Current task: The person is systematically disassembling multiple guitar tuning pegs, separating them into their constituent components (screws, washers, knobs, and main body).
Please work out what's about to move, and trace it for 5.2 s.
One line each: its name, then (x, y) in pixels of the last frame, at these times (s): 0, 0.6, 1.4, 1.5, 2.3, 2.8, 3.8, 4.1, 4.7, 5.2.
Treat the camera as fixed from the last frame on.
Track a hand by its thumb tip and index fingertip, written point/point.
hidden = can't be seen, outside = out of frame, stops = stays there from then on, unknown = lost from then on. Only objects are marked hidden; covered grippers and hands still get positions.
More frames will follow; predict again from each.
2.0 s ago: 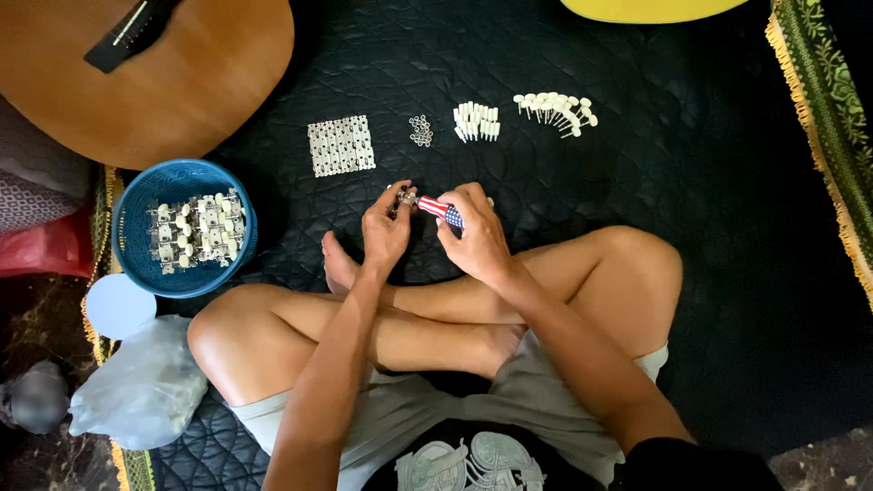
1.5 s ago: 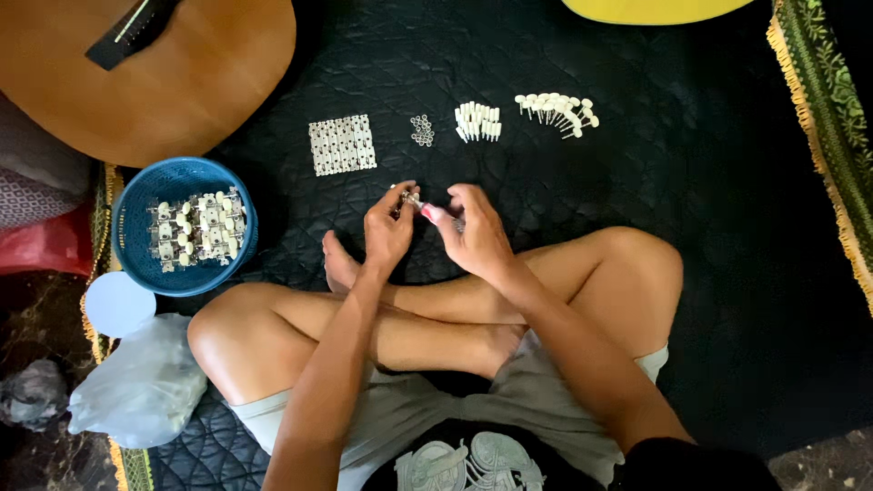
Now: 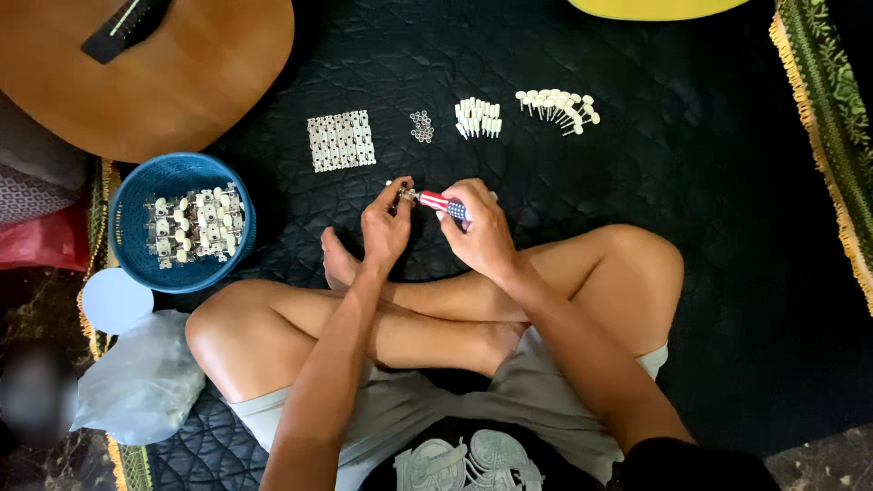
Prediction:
American flag pattern screwdriver: (438, 202) (435, 205) (440, 203) (441, 204) (437, 204) (438, 209) (439, 204) (438, 204) (438, 206) (448, 219)
metal guitar tuner strip with cream knobs: (405, 195) (407, 196) (410, 200) (411, 200) (410, 200) (410, 201) (413, 203) (412, 202) (414, 204) (413, 217)
left hand: (406, 198)/(410, 179) (404, 199)/(408, 180) (413, 201)/(416, 186) (414, 202)/(417, 186) (412, 202)/(416, 185) (411, 202)/(416, 185) (414, 203)/(419, 187) (416, 203)/(420, 189) (416, 205)/(421, 191) (421, 199)/(428, 185)
right hand: (440, 210)/(445, 194) (441, 208)/(445, 198) (445, 204)/(449, 197) (447, 208)/(444, 198) (442, 213)/(442, 199) (440, 215)/(435, 204) (443, 212)/(443, 194) (441, 209)/(441, 199) (441, 211)/(438, 207) (462, 207)/(461, 198)

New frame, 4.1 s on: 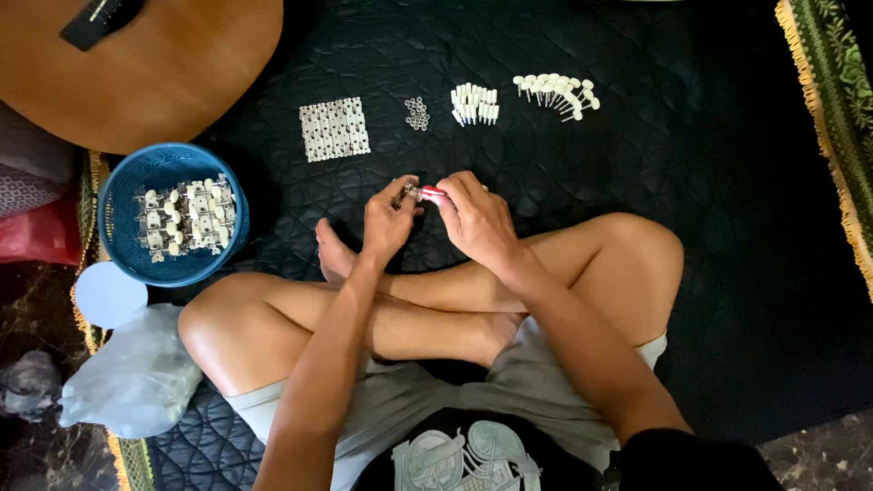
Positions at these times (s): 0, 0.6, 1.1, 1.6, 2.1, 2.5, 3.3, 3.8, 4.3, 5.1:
American flag pattern screwdriver: (434, 194) (434, 197) (445, 209) (447, 235) stops
metal guitar tuner strip with cream knobs: (408, 192) (409, 194) (409, 208) (421, 222) (424, 225) (420, 222) (420, 211) (418, 208) (412, 200) (418, 210)
cream tuning knob with metal shaft: hidden hidden (424, 197) (436, 213) (437, 218) (436, 212) (435, 203) (434, 200) (426, 192) (434, 201)
white tuner string post: hidden hidden hidden hidden (442, 200) (455, 174) (482, 107) (478, 106) hidden hidden
left hand: (412, 193)/(416, 178) (412, 195)/(417, 181) (416, 189)/(424, 174) (431, 207)/(443, 195) (438, 211)/(449, 197) (433, 207)/(444, 194) (433, 196)/(444, 185) (431, 193)/(442, 182) (423, 187)/(430, 175) (430, 196)/(436, 189)
right hand: (437, 199)/(437, 189) (436, 201)/(434, 198) (459, 197)/(458, 188) (448, 179)/(438, 192) (434, 198)/(435, 204) (461, 172)/(457, 168) (483, 112)/(484, 102) (477, 110)/(478, 95) (452, 136)/(444, 131) (430, 187)/(420, 185)

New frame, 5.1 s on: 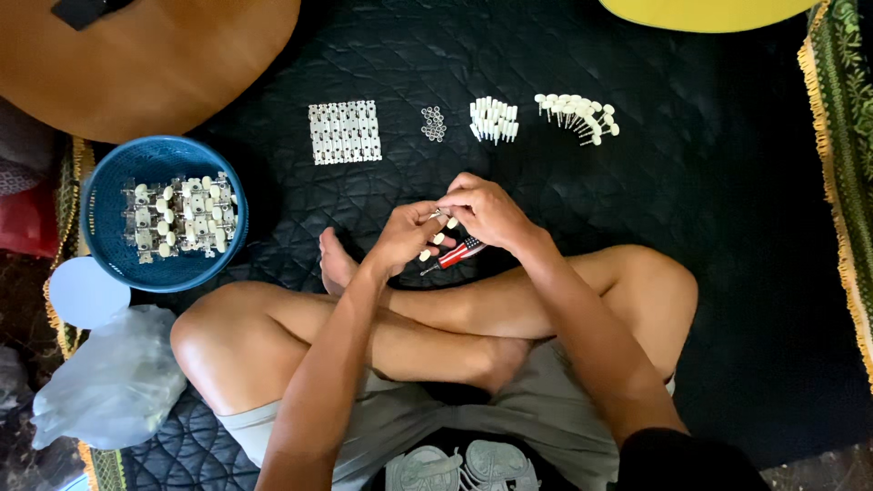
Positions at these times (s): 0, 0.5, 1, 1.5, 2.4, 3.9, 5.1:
metal guitar tuner strip with cream knobs: (432, 230) (419, 220) (428, 219) (428, 220) (429, 218) (418, 204) (416, 197)
cream tuning knob with metal shaft: (450, 222) (434, 210) (442, 211) (442, 210) (443, 210) (430, 189) (624, 135)
small metal gear washer: (441, 211) (438, 177) (436, 148) (438, 140) (432, 138) hidden hidden
left hand: (447, 217)/(453, 209) (429, 209)/(435, 201) (436, 210)/(440, 199) (435, 208)/(439, 200) (437, 208)/(441, 199) (423, 202)/(425, 184) (427, 200)/(423, 185)
right hand: (448, 208)/(438, 206) (448, 173)/(445, 169) (436, 149)/(436, 146) (440, 140)/(437, 139) (437, 146)/(432, 143) (430, 195)/(427, 188) (636, 120)/(631, 116)

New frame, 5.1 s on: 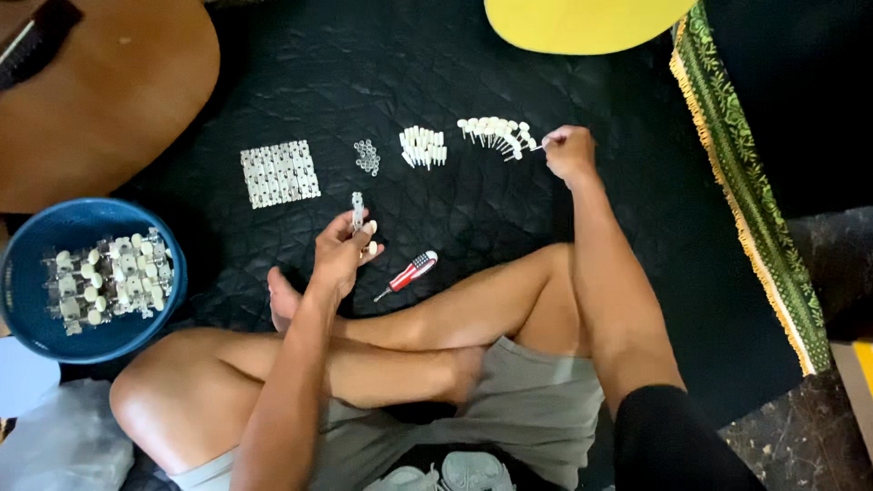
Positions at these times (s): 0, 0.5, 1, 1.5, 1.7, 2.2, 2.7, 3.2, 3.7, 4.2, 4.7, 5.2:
American flag pattern screwdriver: (408, 274) (408, 274) (408, 274) (406, 242) (407, 224) (382, 236) (385, 245) (388, 240) stops
metal guitar tuner strip with cream knobs: (359, 225) (363, 221) (361, 211) (340, 216) (337, 218) (348, 221) (349, 223) (355, 227) stops
left hand: (370, 226)/(365, 213) (370, 224)/(369, 209) (373, 235)/(365, 199) (352, 229)/(349, 207) (348, 229)/(344, 211) (357, 232)/(352, 215) (351, 234)/(355, 214) (354, 239)/(359, 218) (361, 232)/(360, 215) stops
right hand: (549, 132)/(544, 130) (539, 148)/(537, 145) (445, 219)/(438, 205) (410, 267)/(405, 254) (401, 243)/(407, 232) (383, 247)/(385, 234) (386, 241)/(383, 248) (388, 250)/(381, 233) (390, 244)/(389, 234) (391, 245)/(391, 220) stops

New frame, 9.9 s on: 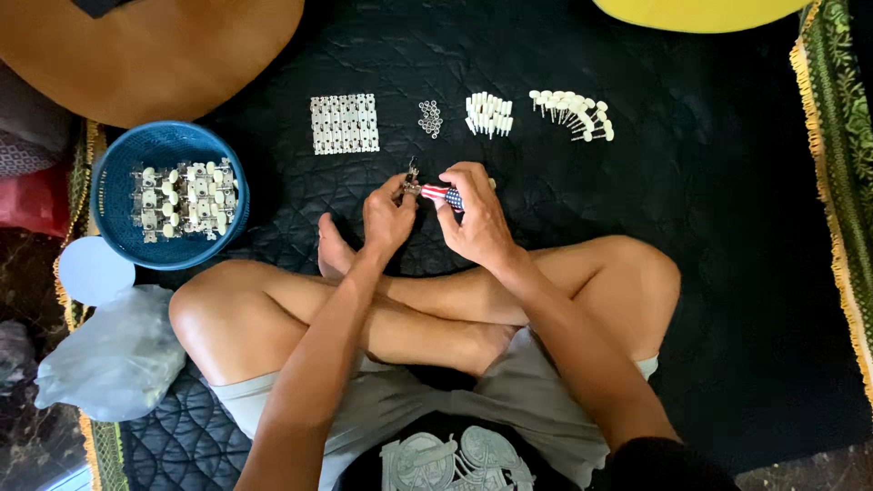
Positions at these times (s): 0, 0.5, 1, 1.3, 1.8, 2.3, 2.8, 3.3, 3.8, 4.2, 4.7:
right hand: (441, 200)/(441, 179) (439, 201)/(440, 181) (443, 201)/(439, 184) (445, 192)/(440, 184) (436, 195)/(436, 188) (435, 200)/(434, 192) (438, 198)/(440, 188) (438, 205)/(437, 195) stops

